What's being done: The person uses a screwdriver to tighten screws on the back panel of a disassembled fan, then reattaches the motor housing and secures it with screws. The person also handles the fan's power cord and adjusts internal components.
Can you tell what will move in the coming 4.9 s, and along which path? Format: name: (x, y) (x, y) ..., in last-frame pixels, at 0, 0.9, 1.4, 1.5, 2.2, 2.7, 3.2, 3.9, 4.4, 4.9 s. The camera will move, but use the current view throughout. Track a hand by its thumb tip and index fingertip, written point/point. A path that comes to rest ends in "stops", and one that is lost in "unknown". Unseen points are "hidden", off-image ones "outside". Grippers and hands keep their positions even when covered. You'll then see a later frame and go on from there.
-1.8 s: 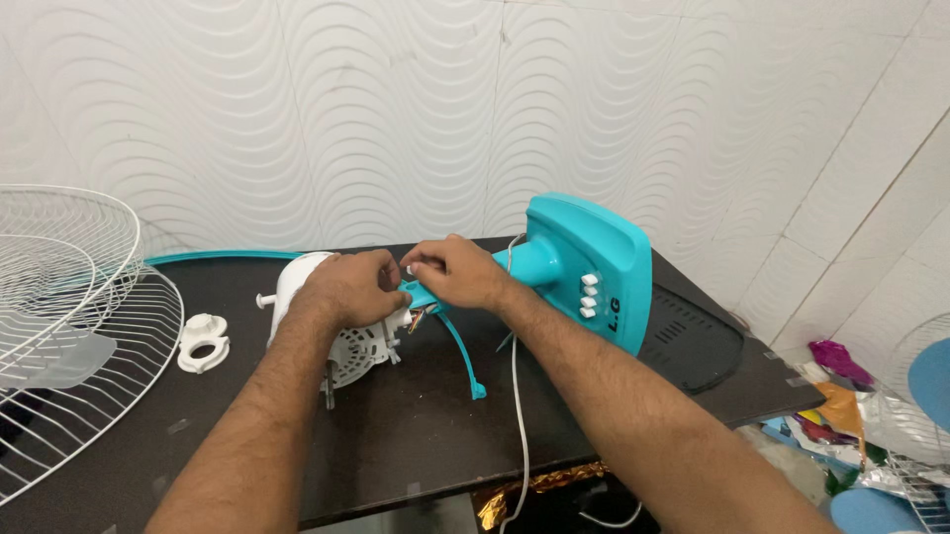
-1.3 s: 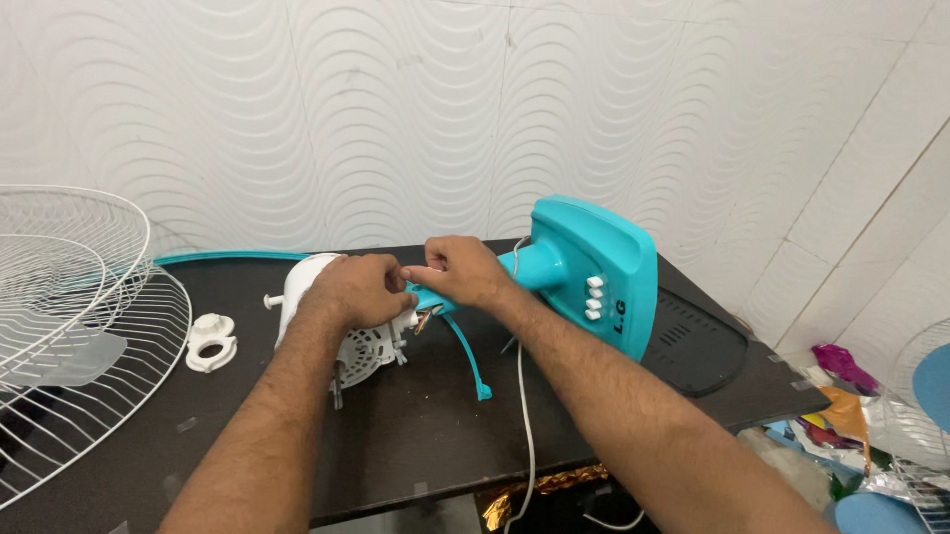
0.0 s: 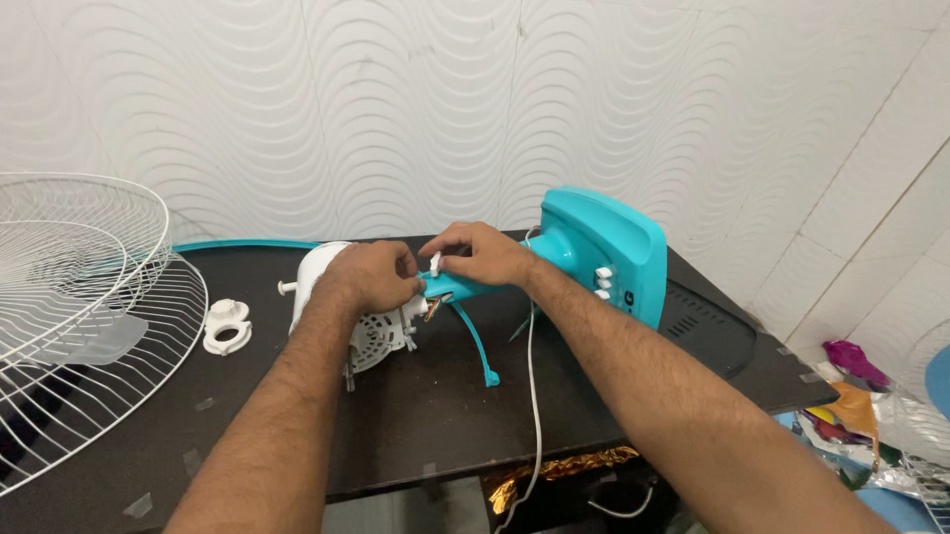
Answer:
right hand: (441, 266)/(422, 257) (428, 268)/(442, 255) (432, 265)/(438, 256) (428, 266)/(456, 258) (435, 267)/(418, 257) (420, 262)/(420, 260) (427, 256)/(460, 265) (428, 269)/(436, 264) (424, 260)/(420, 264) (429, 267)/(458, 264)

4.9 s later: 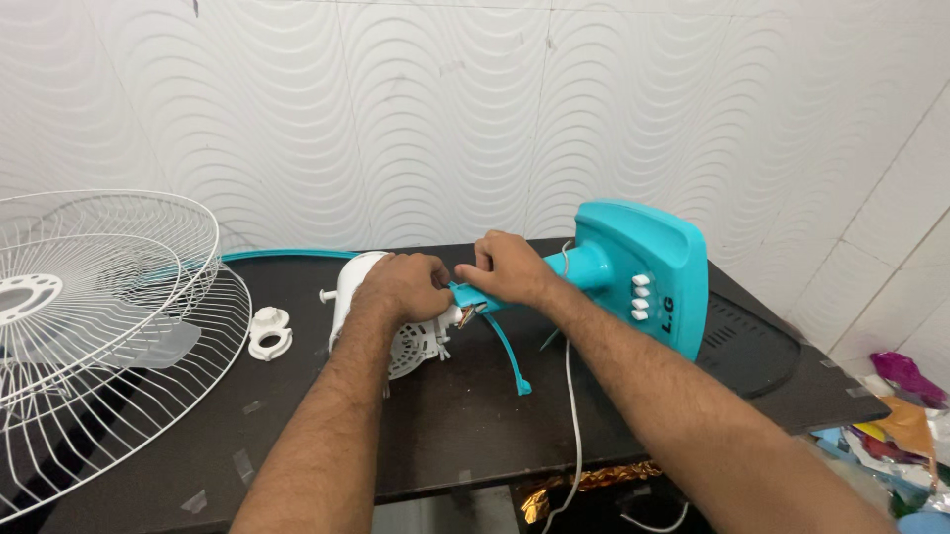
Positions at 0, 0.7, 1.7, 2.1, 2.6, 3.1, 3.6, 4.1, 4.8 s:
left hand: (445, 301)/(442, 283) (447, 300)/(443, 283) (446, 299)/(442, 283) (446, 298)/(442, 282) (444, 300)/(443, 280) (449, 300)/(447, 281) (464, 280)/(479, 267) (493, 277)/(475, 263) (456, 301)/(473, 273)
right hand: (461, 275)/(489, 272) (464, 272)/(461, 267) (475, 275)/(472, 269) (464, 272)/(485, 271) (471, 271)/(474, 264) (457, 275)/(484, 272) (494, 326)/(490, 279) (495, 325)/(492, 283) (491, 324)/(487, 277)

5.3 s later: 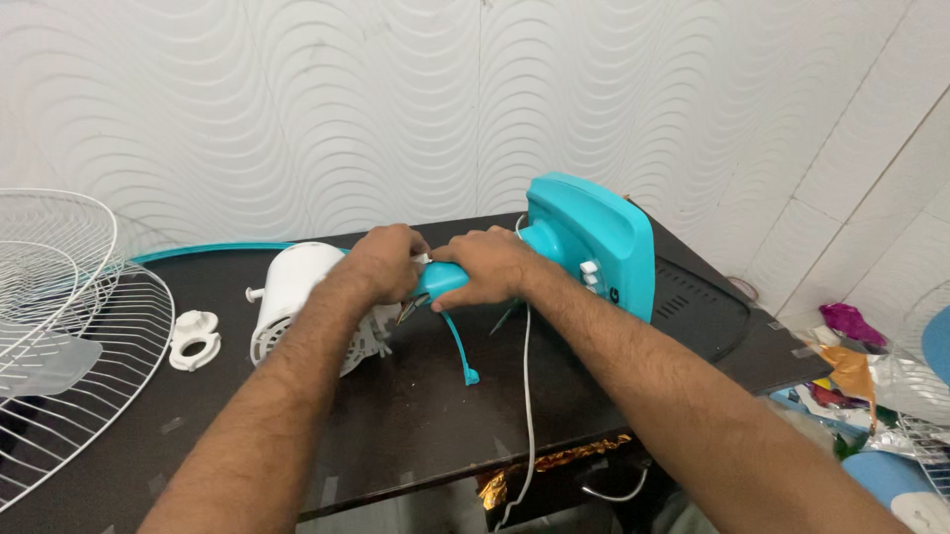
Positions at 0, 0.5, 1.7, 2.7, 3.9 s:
teal table fan body with white motor housing: (531, 242) (533, 241) (535, 243) (513, 266) (538, 249)
left hand: (416, 272)/(422, 260) (424, 260)/(411, 260) (405, 269)/(409, 250) (417, 310)/(390, 239) (419, 309)/(399, 232)
right hand: (439, 315)/(433, 264) (442, 316)/(437, 266) (439, 314)/(437, 263) (418, 272)/(423, 269) (405, 273)/(434, 263)

